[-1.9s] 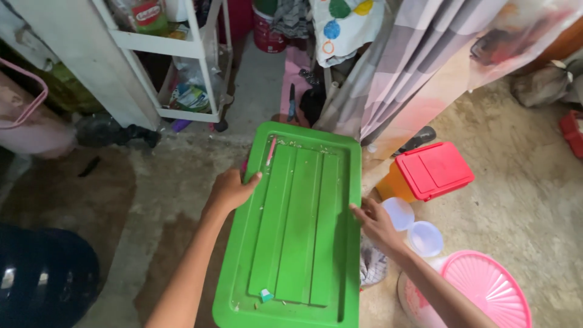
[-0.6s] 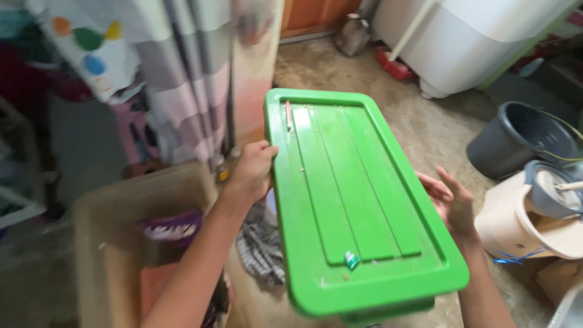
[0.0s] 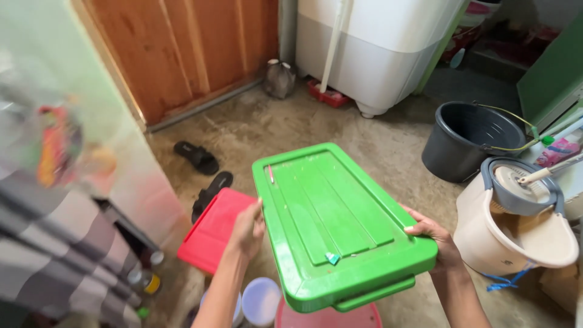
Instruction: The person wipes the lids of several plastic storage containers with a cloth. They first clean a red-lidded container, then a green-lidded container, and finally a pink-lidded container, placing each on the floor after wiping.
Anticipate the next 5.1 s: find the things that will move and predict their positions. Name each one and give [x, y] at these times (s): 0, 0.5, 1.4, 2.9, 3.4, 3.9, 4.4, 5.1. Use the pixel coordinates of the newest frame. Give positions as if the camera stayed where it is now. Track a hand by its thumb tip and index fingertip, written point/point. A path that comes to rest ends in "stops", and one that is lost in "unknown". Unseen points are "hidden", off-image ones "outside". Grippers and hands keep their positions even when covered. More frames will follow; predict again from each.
green plastic lid: [335, 221] [346, 180] [315, 157] [246, 179] [218, 183] [221, 178] [263, 171] [295, 232]
grey checkered cloth: hidden hidden hidden outside outside [263, 271] [276, 236] [312, 213]
left hand: [259, 202]/[272, 202] [301, 209]/[307, 220] [292, 217]/[298, 228] [206, 225]/[208, 209] [176, 243]/[177, 222] [185, 241]/[187, 230] [216, 245]/[216, 245] [277, 274]/[269, 246]
right hand: [412, 231]/[392, 206] [388, 162]/[379, 147] [335, 171]/[319, 155] outside outside [310, 244]/[307, 226] [231, 255]/[226, 229] [290, 162]/[291, 143]

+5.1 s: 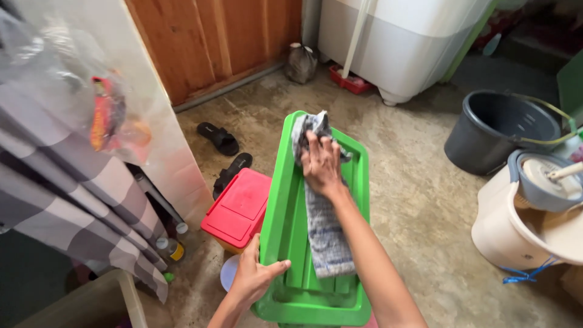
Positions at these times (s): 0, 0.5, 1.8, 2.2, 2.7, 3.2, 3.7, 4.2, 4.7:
green plastic lid: [305, 223] [317, 222] [330, 252] [337, 257] [334, 258] [340, 257] [342, 260] [334, 252] [338, 263]
grey checkered cloth: [323, 205] [351, 212] [369, 205] [358, 183] [357, 191] [377, 193] [378, 198] [359, 199] [352, 225]
left hand: [285, 264]/[278, 236] [283, 268]/[276, 239] [299, 294]/[294, 269] [296, 299]/[292, 277] [297, 303]/[293, 281] [308, 302]/[295, 274] [310, 287]/[288, 264] [282, 247]/[288, 263] [283, 250]/[287, 262]
right hand: [304, 153]/[305, 134] [345, 159]/[344, 151] [321, 171]/[315, 162] [362, 190]/[360, 191] [326, 191]/[322, 186] [375, 197]/[390, 190] [375, 203]/[387, 206] [327, 192]/[316, 179] [308, 232]/[306, 219]

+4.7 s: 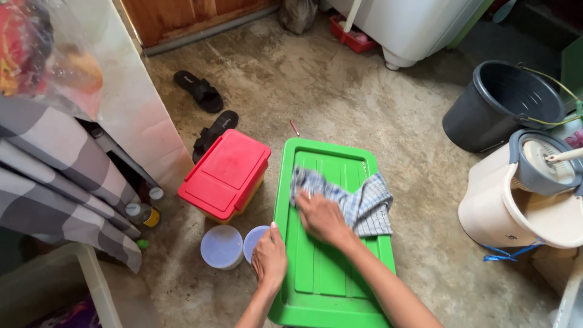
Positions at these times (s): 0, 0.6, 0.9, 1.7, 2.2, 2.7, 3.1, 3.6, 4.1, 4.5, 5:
green plastic lid: [332, 241] [334, 230] [328, 236] [329, 232] [325, 231] [326, 235] [330, 232] [333, 241] [332, 236] [332, 238] [352, 173]
grey checkered cloth: [351, 202] [348, 223] [352, 188] [342, 198] [343, 177] [346, 187] [347, 166] [365, 190] [358, 167] [362, 212] [391, 136]
left hand: [274, 228]/[277, 238] [276, 231]/[275, 244] [278, 232]/[274, 244] [282, 232]/[270, 245] [281, 232]/[271, 245] [283, 235]/[272, 248] [287, 236]/[267, 245] [289, 237]/[269, 248] [288, 237]/[271, 248] [290, 237]/[273, 251] [324, 200]/[309, 196]
right hand: [302, 207]/[299, 194] [316, 240]/[315, 228] [306, 172]/[306, 166] [272, 197]/[269, 184] [296, 147]/[296, 135] [291, 176]/[290, 169] [337, 163]/[339, 161] [366, 196]/[371, 201] [356, 168]/[357, 163] [366, 213]/[366, 208] [396, 132]/[394, 120]

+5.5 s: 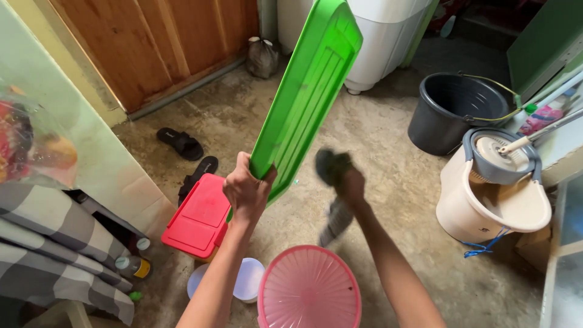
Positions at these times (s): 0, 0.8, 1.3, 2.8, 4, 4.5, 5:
green plastic lid: [305, 105] [291, 173] [301, 188] [242, 224] [236, 224] [241, 223] [241, 217]
grey checkered cloth: [335, 196] [337, 152] [336, 216] [319, 275] [314, 279] [322, 275] [335, 273]
left hand: [274, 167]/[256, 168] [269, 230]/[261, 228] [267, 244]/[254, 243] [203, 263]/[223, 276] [201, 279]/[228, 296] [212, 274]/[238, 291] [221, 270]/[245, 287]
right hand: [332, 173]/[335, 165] [325, 110]/[319, 90] [334, 213]/[333, 201] [317, 300]/[294, 294] [296, 301]/[290, 306] [312, 297]/[304, 305] [316, 295]/[309, 287]

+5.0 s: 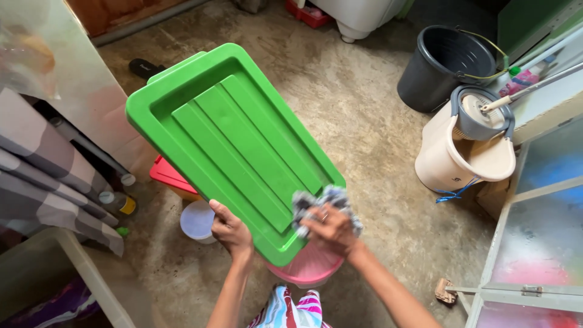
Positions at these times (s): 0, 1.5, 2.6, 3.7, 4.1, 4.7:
green plastic lid: [237, 150] [218, 181] [216, 185] [215, 183] [219, 197] [217, 183]
grey checkered cloth: [325, 208] [303, 178] [303, 179] [293, 157] [314, 181] [320, 169]
left hand: [217, 199]/[239, 217] [219, 205]/[216, 224] [214, 212]/[219, 235] [211, 204]/[216, 227] [221, 205]/[223, 225] [215, 209]/[218, 229]
right hand: [306, 226]/[300, 220] [283, 190]/[288, 190] [247, 152]/[250, 152] [275, 165]/[273, 165] [293, 186]/[294, 185] [299, 177]/[303, 179]

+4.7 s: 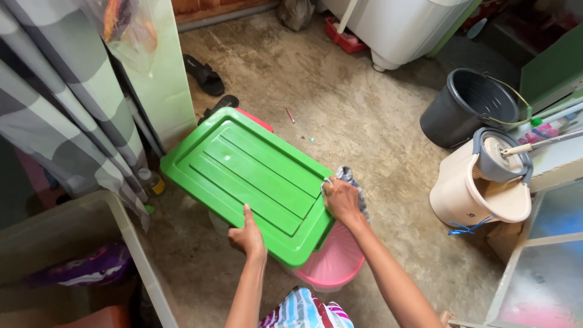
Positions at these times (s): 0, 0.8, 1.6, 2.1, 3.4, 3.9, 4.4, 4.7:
green plastic lid: [252, 182] [254, 183] [256, 186] [253, 182] [266, 164] [413, 73] [369, 90] [327, 84]
grey checkered cloth: [348, 185] [339, 238] [340, 242] [334, 224] [359, 202] [360, 200] [367, 198] [365, 180]
left hand: [247, 206]/[244, 226] [248, 206]/[245, 228] [247, 215]/[245, 237] [258, 218]/[242, 240] [283, 201]/[257, 203] [330, 155]/[324, 147] [333, 148]/[325, 148] [315, 150]/[304, 155]
right hand: [326, 190]/[329, 192] [289, 245]/[293, 250] [286, 245]/[286, 243] [315, 230]/[306, 234] [346, 167]/[347, 162] [352, 176]/[350, 172] [358, 171]/[359, 169] [342, 188]/[343, 187]

